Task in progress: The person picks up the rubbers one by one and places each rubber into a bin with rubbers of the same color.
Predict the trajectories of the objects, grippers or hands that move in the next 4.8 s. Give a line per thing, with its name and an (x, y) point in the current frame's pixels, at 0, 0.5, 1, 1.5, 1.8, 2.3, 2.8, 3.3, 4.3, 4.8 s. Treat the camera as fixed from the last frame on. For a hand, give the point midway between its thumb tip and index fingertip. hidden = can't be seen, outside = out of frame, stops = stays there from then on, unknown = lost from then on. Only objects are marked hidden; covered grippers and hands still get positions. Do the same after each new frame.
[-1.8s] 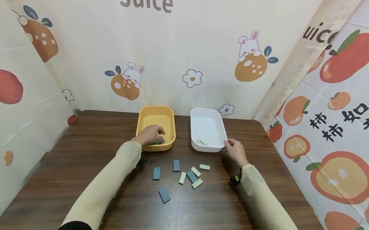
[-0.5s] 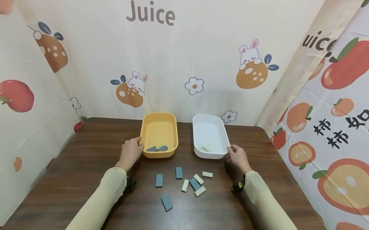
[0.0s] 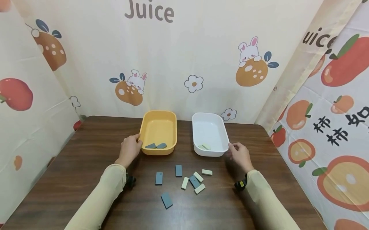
pale green eraser: (207, 172) (207, 172) (207, 172) (206, 172) (206, 171) (206, 172) (207, 165) (212, 153) (213, 142) (210, 144)
right hand: (230, 146) (227, 152) (216, 161) (205, 171) (204, 173) (205, 174) (207, 166) (212, 155) (213, 143) (212, 143)

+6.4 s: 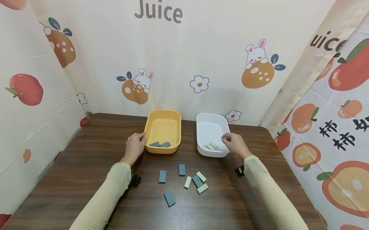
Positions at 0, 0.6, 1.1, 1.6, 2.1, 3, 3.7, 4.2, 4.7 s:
blue-grey eraser: (163, 176) (163, 176) (163, 176) (163, 176) (163, 176) (163, 176) (164, 175) (166, 169) (165, 157)
left hand: (144, 135) (143, 135) (144, 134) (144, 136) (154, 142) (166, 176) (167, 180) (168, 171) (168, 160)
right hand: (223, 140) (232, 141) (235, 144) (234, 147) stops

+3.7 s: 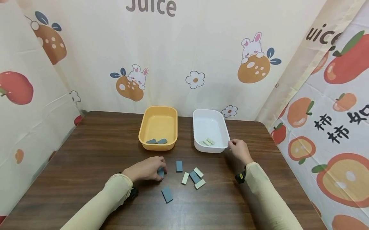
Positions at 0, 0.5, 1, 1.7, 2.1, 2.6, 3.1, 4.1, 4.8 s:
blue-grey eraser: (161, 172) (162, 166) (162, 154) (159, 141) (160, 136) (163, 135) (169, 138) stops
left hand: (164, 178) (165, 168) (164, 157) (163, 145) (163, 138) (167, 138) (172, 140) (169, 138) (163, 138)

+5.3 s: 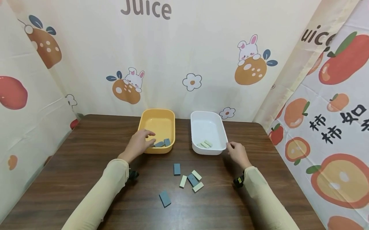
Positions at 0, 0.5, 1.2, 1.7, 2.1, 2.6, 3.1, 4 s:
left hand: (154, 139) (148, 136) (139, 136) stops
right hand: (228, 145) (228, 145) (228, 145) (228, 146) (230, 147) (227, 147) (214, 154) (196, 174)

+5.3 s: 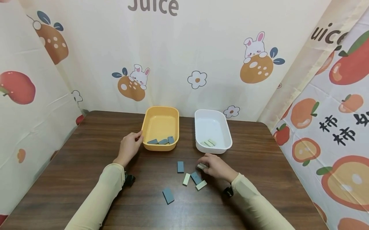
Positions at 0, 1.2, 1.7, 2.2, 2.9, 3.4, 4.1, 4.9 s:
pale green eraser: (202, 167) (215, 139) (217, 138) (216, 140) stops
right hand: (201, 169) (214, 142) (217, 140) (217, 140) (215, 137) (222, 136) (230, 135) (234, 139)

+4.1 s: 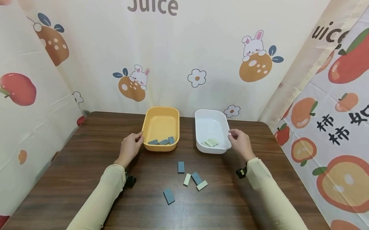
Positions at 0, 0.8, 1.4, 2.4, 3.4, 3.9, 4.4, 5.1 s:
left hand: (142, 135) (142, 134) (142, 134) (147, 134) (173, 149) (184, 163) (185, 172) (183, 172)
right hand: (230, 134) (235, 139) (233, 143) stops

